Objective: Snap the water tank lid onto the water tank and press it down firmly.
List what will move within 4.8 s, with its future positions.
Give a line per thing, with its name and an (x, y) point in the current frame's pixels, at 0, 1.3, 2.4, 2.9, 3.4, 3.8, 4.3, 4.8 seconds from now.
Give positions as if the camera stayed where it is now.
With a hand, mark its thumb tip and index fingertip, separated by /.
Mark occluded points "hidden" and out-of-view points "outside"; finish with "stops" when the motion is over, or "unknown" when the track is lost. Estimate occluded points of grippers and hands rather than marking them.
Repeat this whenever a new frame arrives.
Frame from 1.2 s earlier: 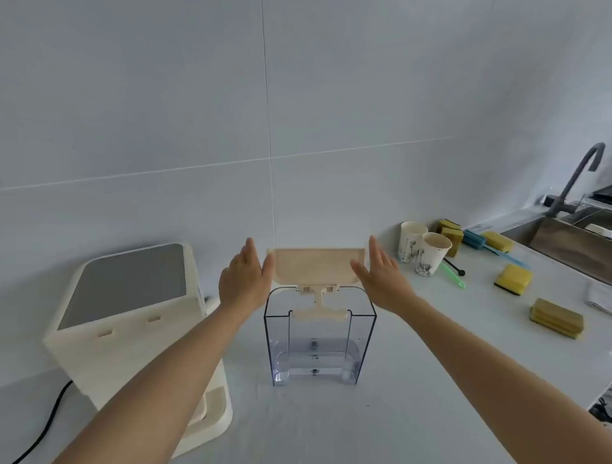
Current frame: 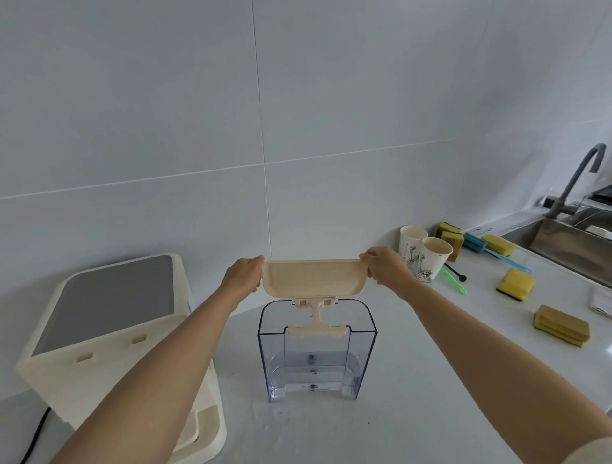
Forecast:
clear plastic water tank: (316, 356) (316, 356) (316, 361) (311, 372) (304, 394) (300, 394) (301, 398) (297, 388)
cream water tank lid: (315, 278) (314, 318) (314, 315) (312, 324) (302, 337) (300, 337) (304, 333) (297, 333)
left hand: (259, 258)/(260, 280) (251, 323)/(247, 342) (282, 322)/(264, 338) (272, 308)/(257, 317) (281, 296)/(287, 309) (300, 310)/(283, 296) (333, 364)/(288, 318) (299, 366)/(276, 333)
right hand: (363, 256)/(363, 267) (359, 318)/(355, 312) (340, 301)/(342, 304) (330, 327)/(353, 329) (303, 354)/(327, 365) (320, 312)/(342, 333) (281, 293)/(277, 287) (294, 301)/(300, 292)

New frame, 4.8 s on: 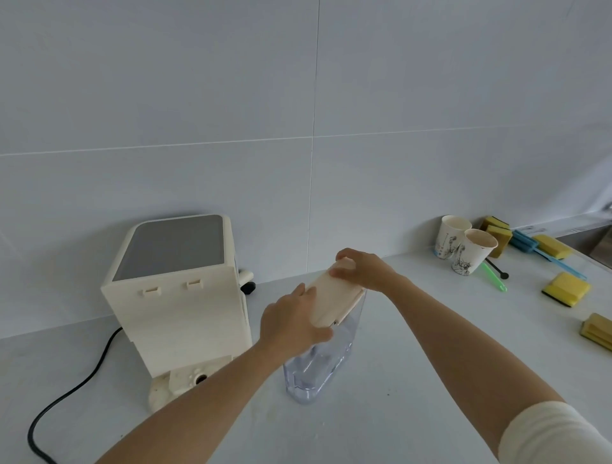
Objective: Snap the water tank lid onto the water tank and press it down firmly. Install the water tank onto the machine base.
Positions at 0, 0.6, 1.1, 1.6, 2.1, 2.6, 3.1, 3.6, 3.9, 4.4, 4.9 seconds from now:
clear plastic water tank: (325, 348) (326, 339) (324, 338) (326, 338) (327, 338) (320, 327) (241, 329) (187, 338) (185, 341) stops
cream water tank lid: (331, 298) (328, 294) (326, 293) (330, 294) (330, 294) (314, 277) (233, 267) (177, 278) (175, 284) (176, 287) (178, 292)
left hand: (331, 326)/(311, 295) (305, 316)/(297, 278) (306, 323)/(281, 269) (309, 345)/(286, 304) (309, 342)/(289, 309) (296, 338)/(277, 307) (212, 343)/(198, 314) (151, 359)/(138, 347) (144, 362)/(136, 349) (145, 364)/(135, 353) (145, 363)/(136, 354)
right hand: (330, 269)/(336, 262) (357, 279)/(364, 273) (365, 282)/(367, 266) (351, 334)/(365, 285) (348, 343)/(362, 304) (343, 330)/(352, 284) (267, 329)/(275, 271) (211, 337)/(226, 279) (206, 340)/(227, 281) (203, 341)/(226, 285) (204, 344)/(225, 292)

